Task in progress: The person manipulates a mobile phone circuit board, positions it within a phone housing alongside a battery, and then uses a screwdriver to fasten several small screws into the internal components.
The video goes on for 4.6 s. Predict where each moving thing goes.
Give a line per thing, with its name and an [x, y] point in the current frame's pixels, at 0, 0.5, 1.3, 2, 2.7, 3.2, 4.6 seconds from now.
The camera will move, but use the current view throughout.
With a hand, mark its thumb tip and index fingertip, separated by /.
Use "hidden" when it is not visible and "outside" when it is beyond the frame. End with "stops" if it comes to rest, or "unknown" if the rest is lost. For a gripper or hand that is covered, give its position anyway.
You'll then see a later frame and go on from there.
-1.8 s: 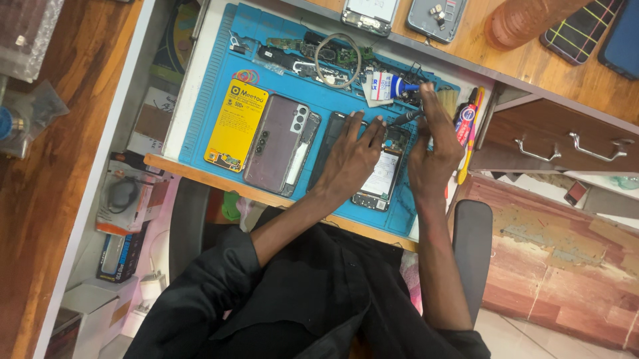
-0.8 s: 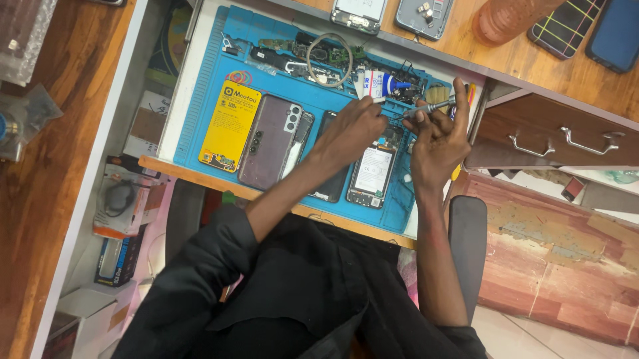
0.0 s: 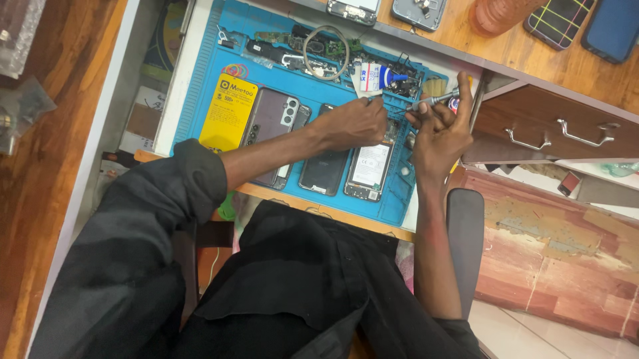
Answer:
small silver precision screwdriver: [433, 101] [440, 105] [415, 106] [398, 100] [383, 107] stops
left hand: [366, 121]/[361, 119] [374, 118]/[372, 118] [339, 129]/[339, 125] [322, 154]/[324, 140] [326, 152]/[320, 130] [326, 151]/[322, 131] [320, 147]/[330, 137]
right hand: [423, 104]/[466, 75] [434, 102]/[475, 82] [400, 108]/[436, 79] [385, 102]/[419, 70] [387, 112]/[390, 80] [385, 115]/[386, 80] [394, 109]/[397, 74]

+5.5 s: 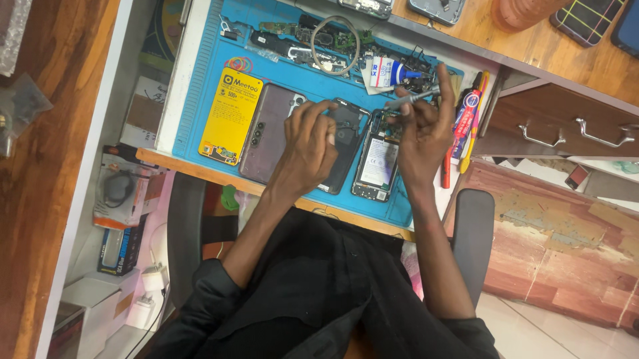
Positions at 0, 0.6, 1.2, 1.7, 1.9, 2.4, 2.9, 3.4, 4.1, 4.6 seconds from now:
small silver precision screwdriver: [411, 99] [371, 127] [409, 125] [445, 124] [441, 124] [439, 133] [447, 146] [448, 149] [445, 154] [445, 155]
open phone housing with circuit board and white battery: [378, 158] [378, 158] [378, 158] [378, 158] [378, 158] [383, 156] [394, 174] [393, 178] stops
left hand: [332, 141]/[332, 130] [323, 142]/[323, 134] [388, 162]/[381, 150] [450, 226]/[469, 225] [387, 151]/[391, 137] [378, 126]/[373, 107] [391, 140]/[391, 119] [394, 151]/[393, 129] [380, 154]/[379, 127] [379, 154]/[382, 130]
right hand: [403, 100]/[444, 65] [368, 129]/[369, 118] [407, 126]/[406, 117] [437, 122]/[450, 109] [435, 124]/[474, 108] [428, 132]/[469, 110] [440, 139]/[479, 120] [439, 146]/[478, 122] [425, 155]/[470, 128] [430, 154]/[473, 129]

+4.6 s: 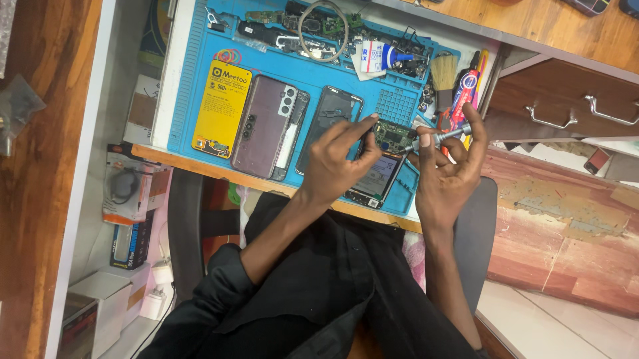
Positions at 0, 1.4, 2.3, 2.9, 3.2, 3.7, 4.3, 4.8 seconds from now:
small silver precision screwdriver: [441, 137] [433, 125] [433, 123] [432, 125] [434, 124] [436, 125] [440, 113] [422, 112]
open phone housing with circuit board and white battery: [379, 167] [362, 162] stops
left hand: [372, 139]/[373, 114] [320, 167]/[322, 151] [372, 145]/[371, 131] [366, 133]/[369, 128] [342, 127]/[350, 115] [309, 148]/[327, 135] [345, 200]/[352, 159] [357, 190]/[365, 152]
right hand: [424, 137]/[471, 107] [423, 122]/[457, 101] [417, 124]/[454, 98] [415, 126]/[455, 98] [418, 126]/[456, 98] [427, 119]/[462, 99] [426, 111]/[467, 90] [409, 112]/[452, 81]

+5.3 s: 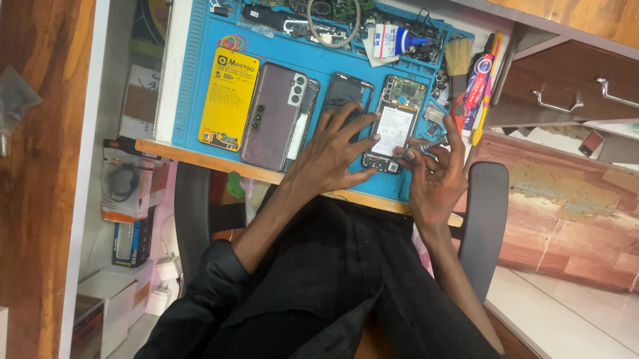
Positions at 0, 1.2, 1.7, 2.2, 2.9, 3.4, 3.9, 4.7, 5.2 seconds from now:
small silver precision screwdriver: [421, 149] [408, 163] [401, 163] [439, 162] [419, 162] [415, 167] [412, 171] stops
left hand: [373, 173]/[375, 140] [362, 157]/[370, 144] [381, 167]/[379, 161] [367, 155]/[371, 151] [332, 139]/[324, 131] [377, 167]/[374, 156] [401, 180]/[405, 161] [399, 179]/[405, 159] [398, 174]/[401, 166]
right hand: [414, 151]/[449, 117] [417, 167]/[412, 147] [404, 170]/[407, 149] [435, 163]/[467, 135] [419, 165]/[431, 141] [423, 173]/[409, 161] [422, 168]/[424, 154] [423, 169]/[420, 156] [424, 172]/[419, 156]

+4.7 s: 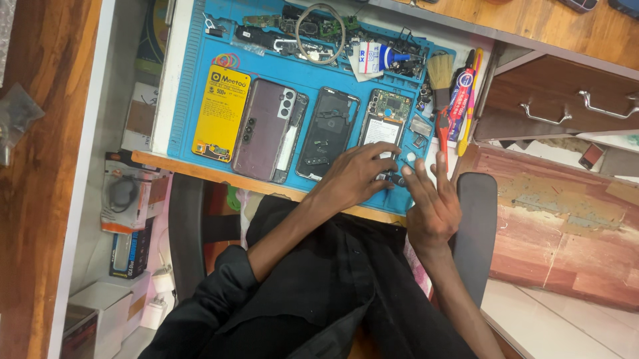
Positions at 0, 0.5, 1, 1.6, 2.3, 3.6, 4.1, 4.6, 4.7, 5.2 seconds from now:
small silver precision screwdriver: [397, 179] [399, 178] [397, 179] [425, 172] [425, 172] [410, 186] [403, 190] [396, 193] [400, 190] [420, 184]
left hand: [390, 187]/[395, 168] [389, 182]/[392, 175] [385, 182]/[388, 176] [383, 179]/[384, 170] [370, 179]/[384, 167] [319, 147]/[320, 138] [349, 164]/[359, 148] [390, 194]/[392, 182] [390, 195]/[392, 185] [392, 196]/[394, 191]
right hand: [413, 177]/[408, 165] [414, 180]/[407, 164] [400, 183]/[403, 163] [417, 174]/[449, 149] [418, 175]/[453, 149] [405, 182]/[408, 174] [419, 189]/[411, 169] [411, 196]/[404, 176] [420, 198]/[405, 177] [411, 192]/[441, 163]

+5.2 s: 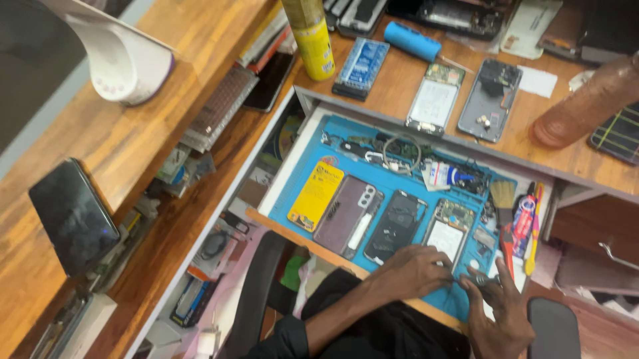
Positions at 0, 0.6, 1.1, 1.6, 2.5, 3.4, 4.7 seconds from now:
small silver precision screwdriver: [477, 279] [505, 270] [512, 258] [427, 231] [461, 208] [442, 245] [442, 249]
left hand: [447, 286]/[450, 282] [443, 267]/[437, 264] [408, 238]/[407, 226] [372, 236]/[384, 209] [401, 227]/[412, 196] [414, 250]/[428, 220] [429, 263]/[430, 256]
right hand: [467, 286]/[498, 263] [504, 261]/[545, 253] [496, 250]/[525, 244] [398, 252]/[429, 206] [448, 212]/[480, 180] [424, 244]/[447, 225] [461, 273]/[448, 248]

